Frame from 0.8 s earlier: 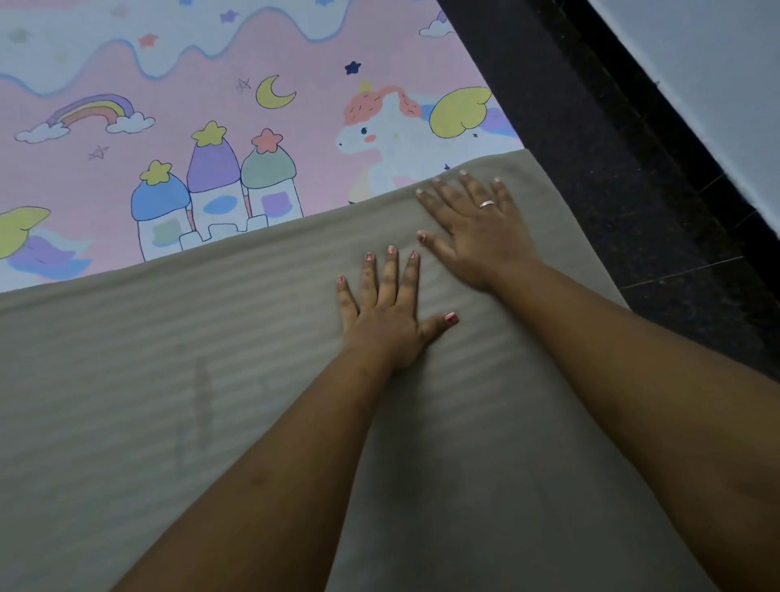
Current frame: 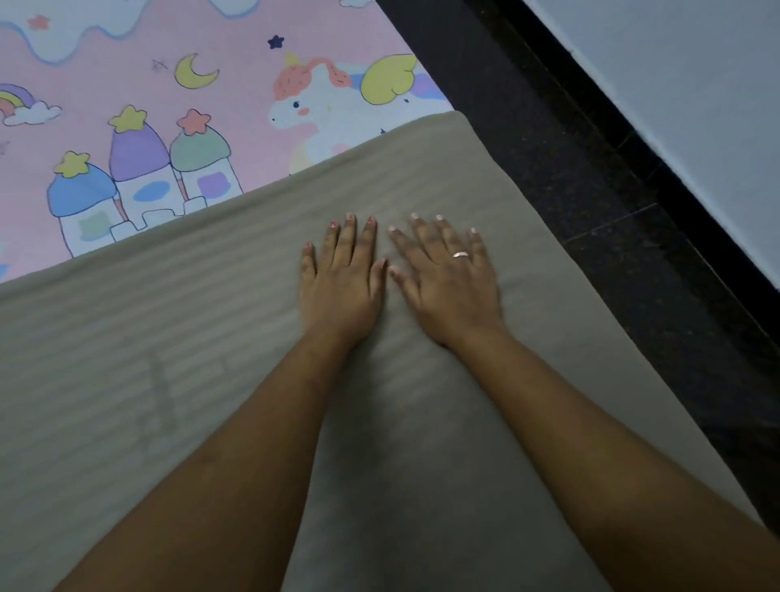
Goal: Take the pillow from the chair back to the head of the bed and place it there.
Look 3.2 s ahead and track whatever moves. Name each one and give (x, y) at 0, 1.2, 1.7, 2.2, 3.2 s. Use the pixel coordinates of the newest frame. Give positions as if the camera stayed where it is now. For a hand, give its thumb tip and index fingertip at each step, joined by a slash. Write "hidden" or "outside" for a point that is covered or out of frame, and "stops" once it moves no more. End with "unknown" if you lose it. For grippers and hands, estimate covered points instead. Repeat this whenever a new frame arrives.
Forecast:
left hand: (379, 256)/(368, 213) (516, 501)/(490, 425) outside outside outside
right hand: (398, 267)/(400, 233) (537, 502)/(552, 440) (689, 516)/(737, 468) (16, 573)/(102, 488) outside

